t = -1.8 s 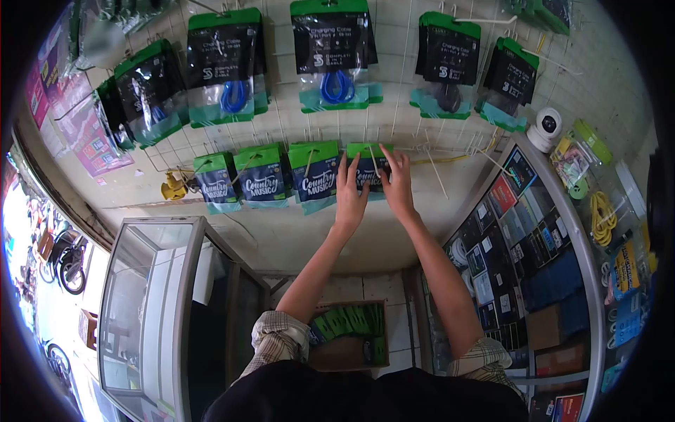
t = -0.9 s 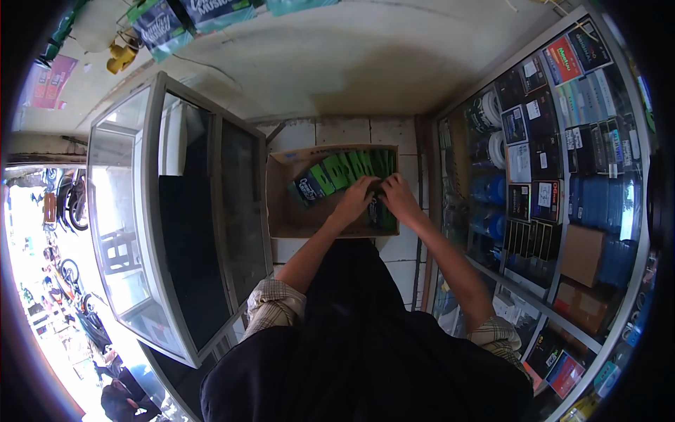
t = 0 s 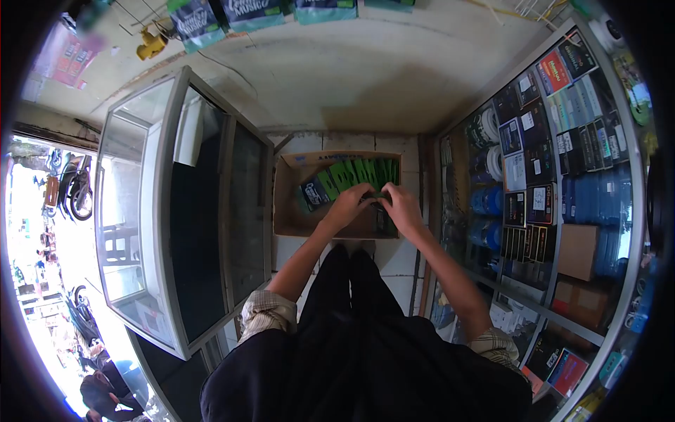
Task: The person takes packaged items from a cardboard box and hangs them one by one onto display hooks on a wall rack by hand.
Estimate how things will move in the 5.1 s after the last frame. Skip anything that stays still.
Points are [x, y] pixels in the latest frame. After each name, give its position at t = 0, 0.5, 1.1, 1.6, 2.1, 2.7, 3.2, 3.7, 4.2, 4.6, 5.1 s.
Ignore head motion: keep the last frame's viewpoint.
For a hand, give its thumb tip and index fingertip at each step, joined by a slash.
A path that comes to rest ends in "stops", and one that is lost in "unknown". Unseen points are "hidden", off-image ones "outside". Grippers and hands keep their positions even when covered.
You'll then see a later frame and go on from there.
green and navy Country Music packet: [377, 203] [405, 72] outside outside outside outside outside outside outside hidden hidden
green and navy Country Music packet: hidden hidden hidden hidden [387, 210] [384, 215] [390, 176] [413, 35] [397, 5] outside outside
left hand: [372, 202]/[371, 191] [377, 50]/[369, 39] outside [394, 26]/outside [377, 201]/[383, 190] [375, 212]/[381, 197] [379, 170]/[375, 161] [382, 10]/outside outside [393, 4]/outside [377, 174]/[382, 165]
right hand: [382, 201]/[385, 194] [435, 75]/[466, 40] outside [416, 22]/outside [394, 197]/[391, 191] [392, 210]/[391, 199] [409, 175]/[420, 156] [447, 30]/[490, 3] outside [415, 1]/outside [393, 187]/[390, 179]

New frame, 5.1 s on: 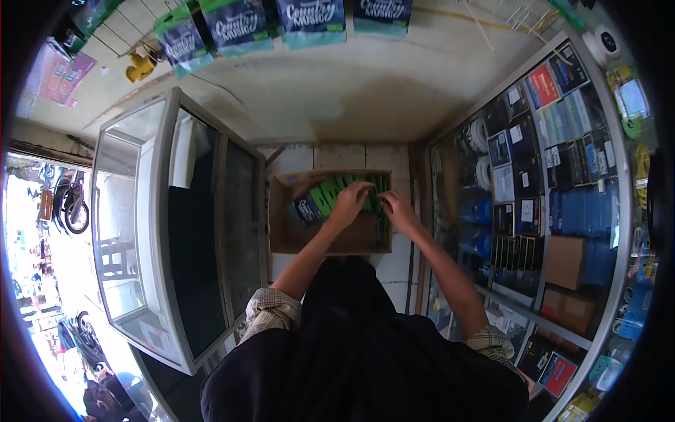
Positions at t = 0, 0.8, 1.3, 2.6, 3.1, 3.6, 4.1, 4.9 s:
green and navy Country Music packet: [309, 208] [309, 208] [309, 208] [314, 205] [314, 212] [375, 88] [386, 22] [382, 1]
left hand: [366, 193]/[371, 184] [374, 238]/[377, 213] [370, 241]/[370, 215] [313, 213]/[311, 198] [313, 206]/[306, 197] [350, 79]/[336, 57] [367, 25]/outside [314, 153]/[314, 139]
right hand: [383, 205]/[379, 197] [387, 235]/[385, 216] [382, 237]/[378, 226] [325, 215]/[331, 200] [324, 210]/[330, 196] [414, 88]/[446, 58] [415, 16]/outside [352, 152]/[352, 137]

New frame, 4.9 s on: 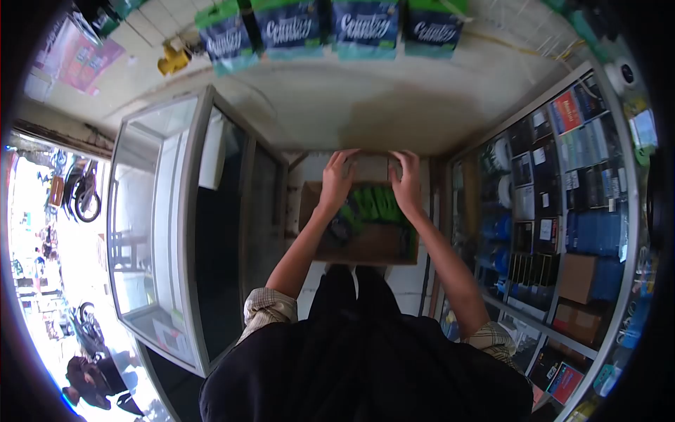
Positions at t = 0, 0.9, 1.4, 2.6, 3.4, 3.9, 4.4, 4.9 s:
green and navy Country Music packet: [343, 225] [344, 227] [365, 195] [449, 57] [429, 27] stops
left hand: [355, 164]/[356, 150] [339, 226]/[337, 212] [359, 188]/[351, 166] [441, 94]/[439, 61] [387, 129]/[384, 103] [336, 215]/[329, 201] [347, 225]/[339, 197] [353, 214]/[344, 187]
right hand: [391, 166]/[393, 151] [352, 229]/[366, 221] [378, 194]/[406, 178] [481, 55]/[485, 37] [422, 133]/[425, 115] [366, 220]/[370, 208] [363, 217]/[366, 205] [377, 200]/[378, 196]

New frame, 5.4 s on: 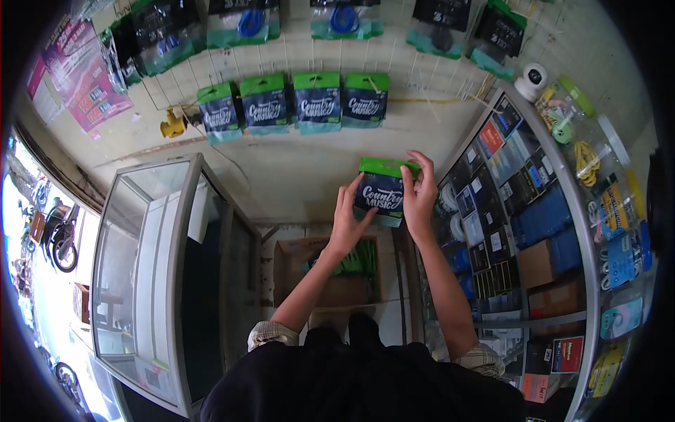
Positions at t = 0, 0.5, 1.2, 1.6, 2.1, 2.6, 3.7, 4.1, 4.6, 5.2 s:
green and navy Country Music packet: [384, 191] [375, 122] [366, 101] [368, 112] [368, 112] [368, 112] [368, 112] [368, 112] hidden hidden
green and navy Country Music packet: hidden hidden hidden [322, 266] [322, 266] [321, 269] [382, 134] [369, 110] [372, 98] [376, 94]
left hand: [374, 211]/[360, 175] [369, 143]/[348, 105] [366, 135]/[356, 103] [329, 225]/[327, 208] [318, 281]/[303, 267] [321, 285]/[304, 266] [365, 139]/[360, 112] [356, 115]/[348, 88] [362, 117]/[357, 95] [440, 123]/[444, 111]
right hand: [404, 167]/[409, 154] [393, 91]/[402, 81] [374, 111]/[378, 88] [365, 213]/[363, 202] [337, 274]/[338, 265] [330, 274]/[336, 266] [400, 116]/[404, 109] [382, 96]/[383, 88] [389, 101]/[390, 82] [428, 111]/[427, 93]

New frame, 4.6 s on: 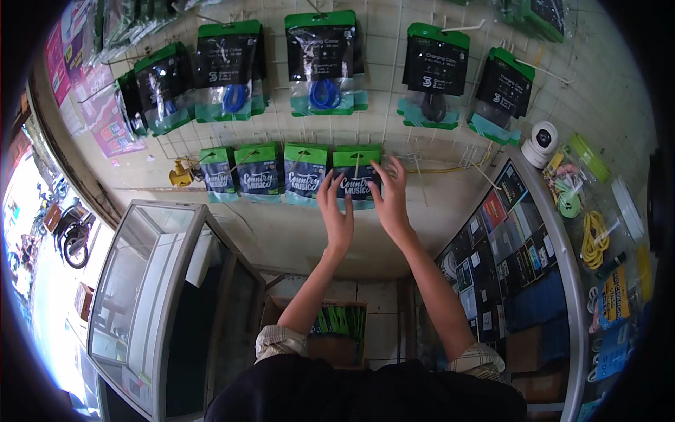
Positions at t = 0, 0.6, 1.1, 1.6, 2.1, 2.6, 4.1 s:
left hand: [347, 198]/[341, 176] [428, 206]/[432, 193] [436, 199]/[443, 190] [445, 179]/[452, 169] [430, 187]/[435, 178] [417, 208]/[424, 187] [307, 329]/[292, 308]
right hand: [375, 182]/[374, 162] [420, 189]/[418, 170] [419, 181]/[421, 167] [421, 165]/[425, 155] [417, 175]/[419, 165] [418, 190]/[418, 167] [315, 323]/[316, 319]

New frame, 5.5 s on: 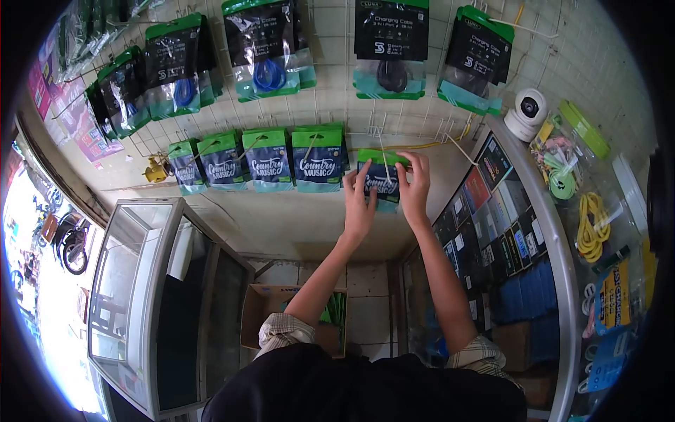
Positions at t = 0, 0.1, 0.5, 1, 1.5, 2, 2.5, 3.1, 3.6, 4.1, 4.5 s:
green and navy Country Music packet: [381, 179] [379, 167] [378, 152] [378, 152] [378, 152] [378, 152] [378, 152] [378, 152] hidden hidden hidden
green and navy Country Music packet: hidden hidden hidden [291, 306] [297, 311] [290, 307] [330, 263] [382, 202] [377, 156] stops
left hand: [374, 188]/[366, 161] [378, 183]/[366, 152] [377, 190]/[366, 161] [284, 297]/[279, 284] [300, 321]/[285, 307] [293, 316]/[277, 299] [321, 259]/[316, 250] [365, 198]/[356, 185] [376, 176]/[365, 146] [315, 263]/[319, 254] [288, 309]/[280, 298]
right hand: [399, 164]/[402, 154] [394, 158]/[396, 144] [390, 166]/[394, 146] [312, 290]/[310, 279] [306, 314]/[310, 298] [296, 303]/[301, 299] [336, 254]/[342, 246] [400, 182]/[411, 174] [389, 156]/[392, 138] [358, 254]/[359, 245] [308, 308]/[309, 297]

